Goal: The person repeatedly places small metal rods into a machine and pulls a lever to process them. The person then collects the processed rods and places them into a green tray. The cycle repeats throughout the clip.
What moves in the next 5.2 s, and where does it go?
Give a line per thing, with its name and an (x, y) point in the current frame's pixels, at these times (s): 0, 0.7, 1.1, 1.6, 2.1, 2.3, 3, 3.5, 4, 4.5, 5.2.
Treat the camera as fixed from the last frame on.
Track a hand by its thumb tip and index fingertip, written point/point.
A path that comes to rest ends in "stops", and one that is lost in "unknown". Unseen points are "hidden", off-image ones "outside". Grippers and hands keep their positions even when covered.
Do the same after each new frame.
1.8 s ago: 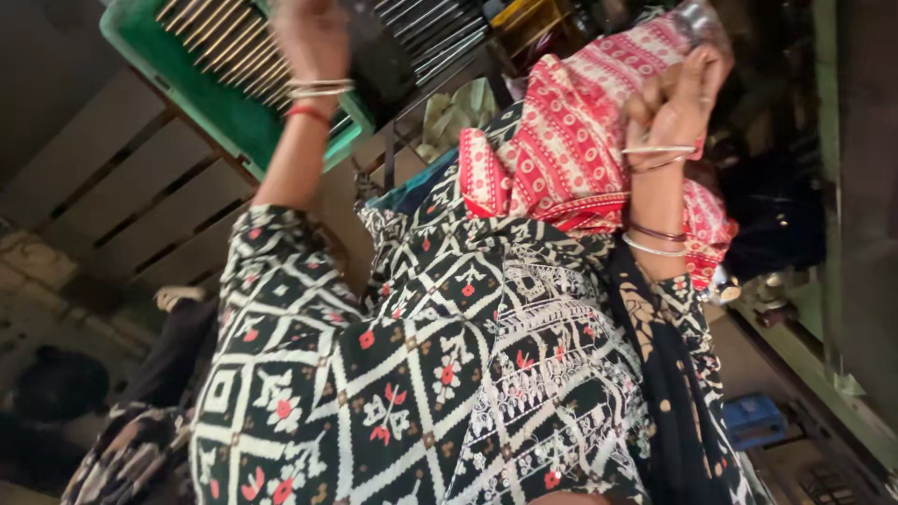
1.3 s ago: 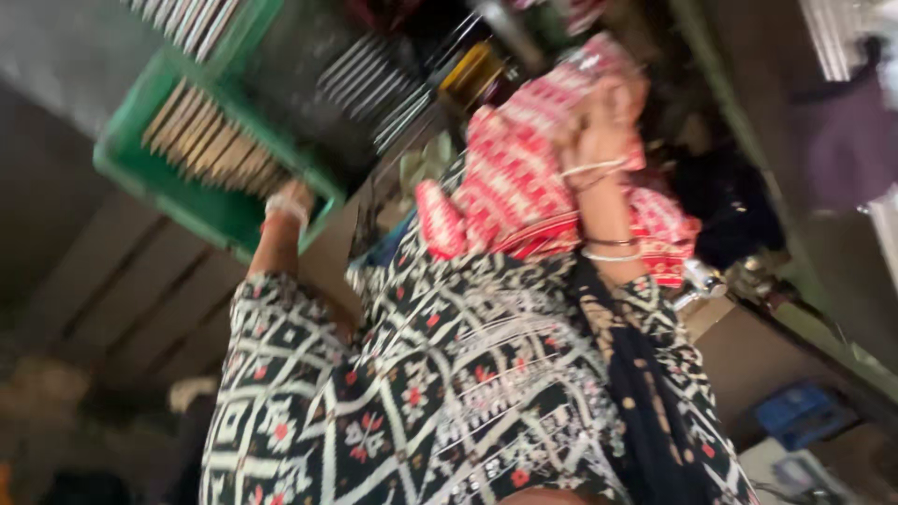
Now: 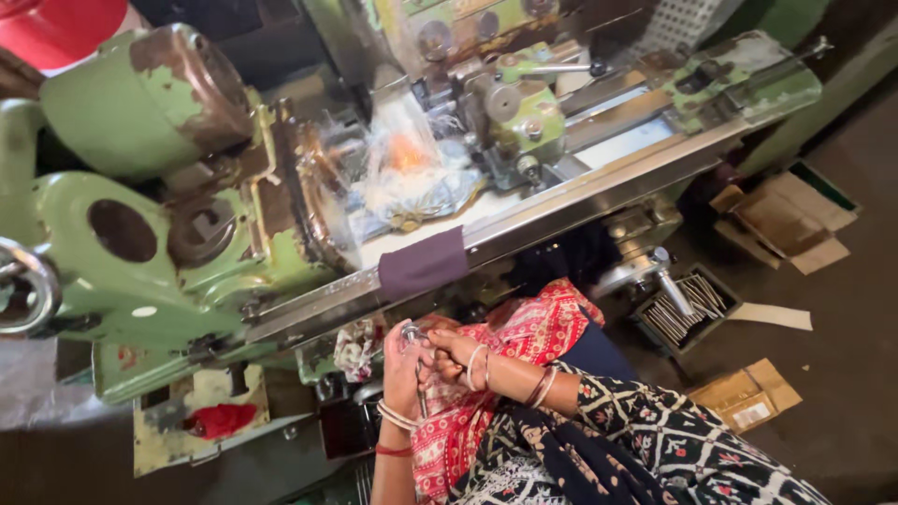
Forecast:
steel lever with black ball knob: (564, 69) (564, 69) (564, 69) (564, 69) (564, 69) (563, 72) (570, 79) (574, 75) (579, 71) (581, 73) (586, 82)
round steel clamp with pin: (411, 334) (447, 373) (472, 399) (404, 375) (378, 186) (371, 132) (393, 139) (391, 135) (390, 133) (390, 134) (386, 143)
small steel rod: (422, 393) (408, 382) (399, 375) (407, 257) (413, 177) (415, 151) (434, 146) (432, 139) (432, 137) (433, 136) (420, 138)
short steel socket tool: hidden hidden hidden (513, 336) (579, 90) (595, 34) hidden hidden hidden hidden hidden
left hand: (419, 345)/(410, 323) (464, 349)/(449, 328) (477, 366)/(459, 380) (421, 347)/(404, 370) (371, 130)/(378, 157) (381, 102)/(390, 117) (392, 121)/(407, 130) (389, 119)/(397, 125) (389, 118)/(398, 125) (389, 118)/(401, 125) (384, 124)/(392, 129)
right hand: (428, 331)/(429, 343) (459, 335)/(468, 352) (473, 376)/(495, 396) (513, 345)/(514, 353) (577, 101)/(580, 104) (597, 28)/(597, 30) (601, 69)/(610, 71) (604, 66)/(613, 67) (608, 65)/(616, 64) (611, 69)/(618, 65) (619, 84)/(621, 81)

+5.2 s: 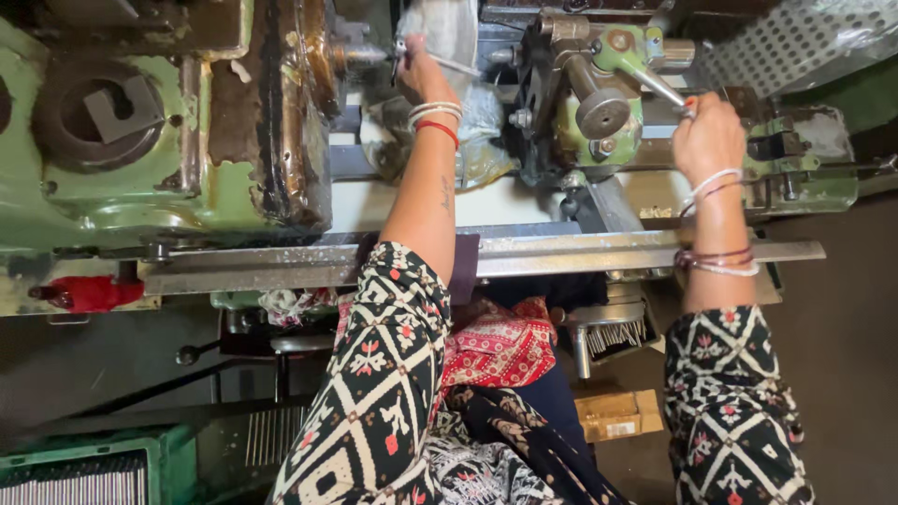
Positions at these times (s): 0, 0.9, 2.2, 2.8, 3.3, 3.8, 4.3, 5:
steel lever with black ball knob: (657, 86) (648, 89) (661, 65) hidden hidden hidden hidden hidden
round steel clamp with pin: hidden hidden (221, 183) (302, 378) (281, 401) (294, 342) (345, 317) (344, 321)
small steel rod: hidden (451, 83) (267, 207) hidden hidden (208, 458) (270, 441) (267, 441)
left hand: (407, 24)/(414, 33) (383, 26)/(407, 27) (258, 199)/(220, 178) (316, 376)/(289, 367) (320, 367)/(290, 366) (323, 370)/(301, 365) (290, 416)/(287, 409) (286, 416)/(281, 409)
right hand: (693, 111)/(695, 108) (681, 117)/(686, 115) (610, 291)/(612, 281) (338, 339)/(338, 349) (300, 361)/(305, 377) (341, 305)/(338, 306) (384, 301)/(385, 299) (383, 305)/(382, 301)

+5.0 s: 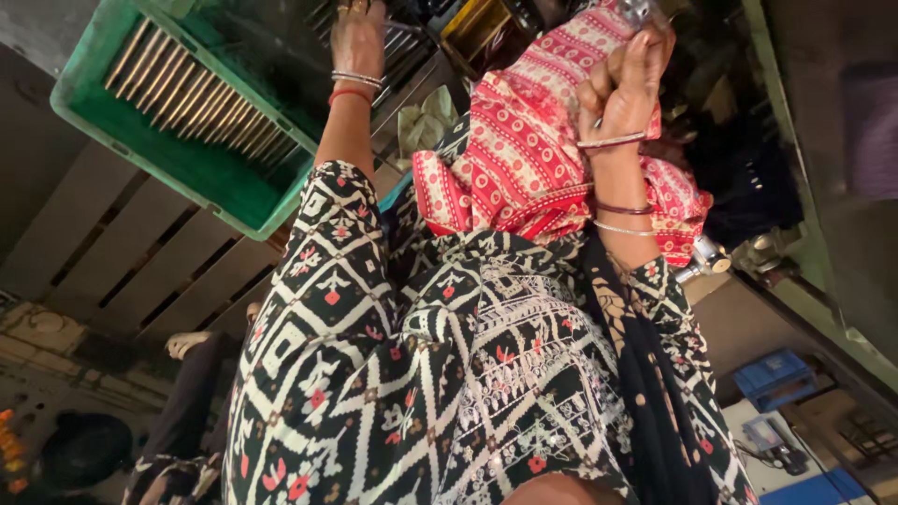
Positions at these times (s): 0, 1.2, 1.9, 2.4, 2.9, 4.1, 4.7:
round steel clamp with pin: (636, 8) hidden hidden hidden hidden outside hidden
left hand: (385, 8)/outside (366, 38)/(362, 63) (390, 48)/(389, 29) (393, 40)/(381, 22) (288, 145)/(286, 143) outside outside
right hand: (646, 36)/(643, 28) (634, 36)/(624, 32) (636, 45)/(621, 46) (633, 45)/(625, 41) (645, 40)/(643, 31) outside outside

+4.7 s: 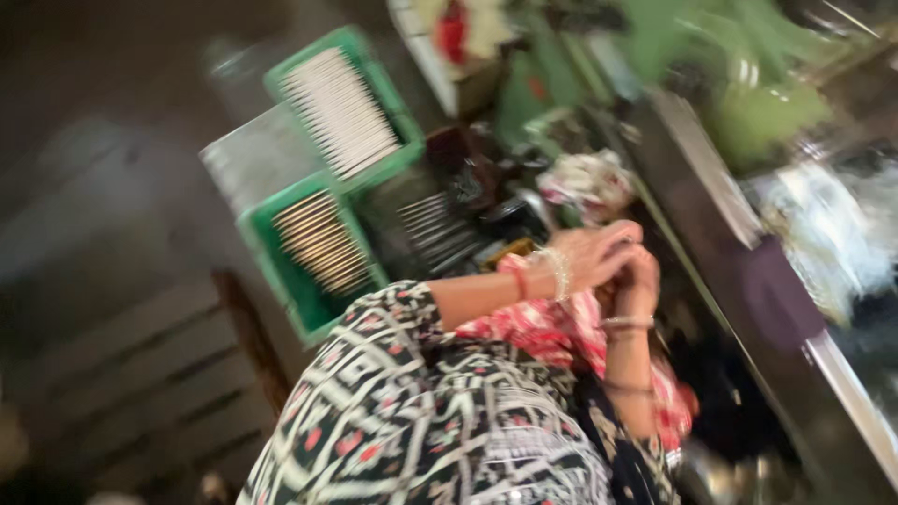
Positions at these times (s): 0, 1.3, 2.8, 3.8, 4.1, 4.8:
round steel clamp with pin: hidden (879, 165) hidden hidden (573, 103) (562, 239)
round steel clamp with pin: hidden outside (853, 178) hidden hidden hidden
small steel rod: hidden outside (853, 231) outside hidden hidden
small steel rod: hidden (876, 237) (875, 217) outside hidden hidden
short steel socket tool: hidden outside hidden hidden (680, 394) hidden
left hand: (631, 248)/(632, 236) outside (890, 151)/(889, 167) outside (589, 113)/(585, 103) (568, 250)/(566, 225)
right hand: (641, 253)/(636, 255) outside outside outside (670, 398)/(673, 390) (583, 249)/(581, 261)

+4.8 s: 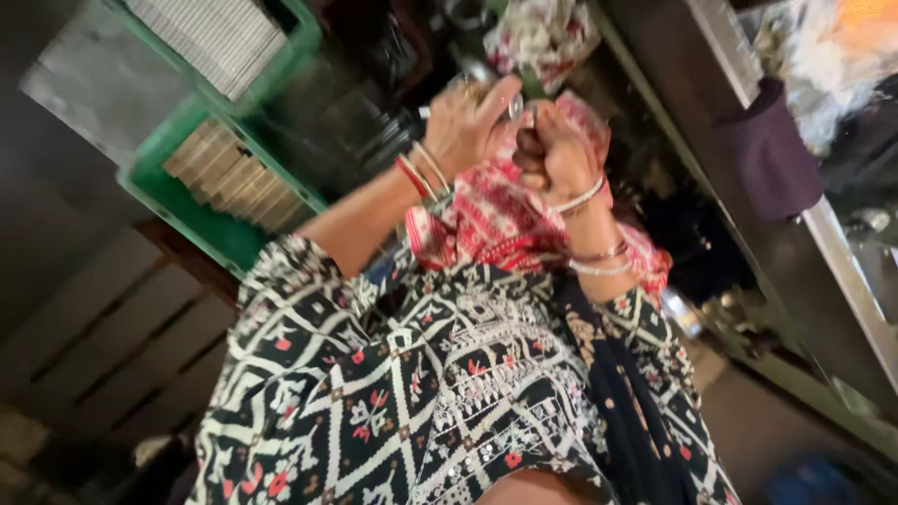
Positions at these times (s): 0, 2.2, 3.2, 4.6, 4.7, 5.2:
round steel clamp with pin: (514, 107) (554, 106) hidden (554, 75) (568, 87) (682, 159)
short steel socket tool: hidden hidden hidden (632, 239) (637, 247) (722, 295)
left hand: (522, 119)/(515, 87) (360, 112)/(376, 103) (602, 189)/(619, 166) (595, 81)/(588, 80) (609, 95)/(601, 92) (716, 173)/(706, 165)
right hand: (540, 112)/(539, 128) (564, 128)/(567, 144) (608, 163)/(587, 185) (626, 236)/(618, 237) (630, 243)/(622, 242) (721, 285)/(712, 279)

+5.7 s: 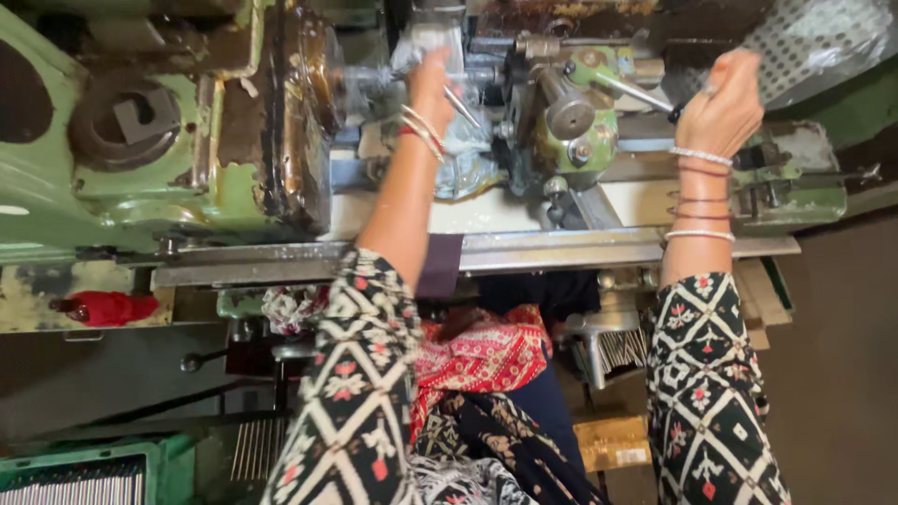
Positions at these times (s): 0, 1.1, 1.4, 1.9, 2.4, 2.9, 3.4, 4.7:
round steel clamp with pin: (415, 59) (411, 69) (409, 70) (408, 70) (409, 69) (402, 69) (396, 86) (387, 81)
small steel rod: (447, 76) (447, 76) (447, 76) (447, 76) (447, 76) (443, 91) (439, 104) hidden
small steel rod: (460, 107) (466, 102) (465, 102) (466, 100) (463, 98) (449, 84) (439, 95) (428, 81)
left hand: (443, 27)/(447, 41) (418, 51)/(423, 63) (415, 52)/(421, 63) (414, 52)/(412, 70) (413, 50)/(420, 64) (406, 40)/(416, 45) (395, 61)/(411, 71) (485, 104)/(459, 93)
right hand: (722, 70)/(720, 63) (676, 108)/(680, 108) (677, 113)/(682, 109) (679, 116)/(683, 107) (680, 111)/(682, 107) (675, 106)/(678, 118) (688, 102)/(684, 108) (780, 254)/(788, 248)

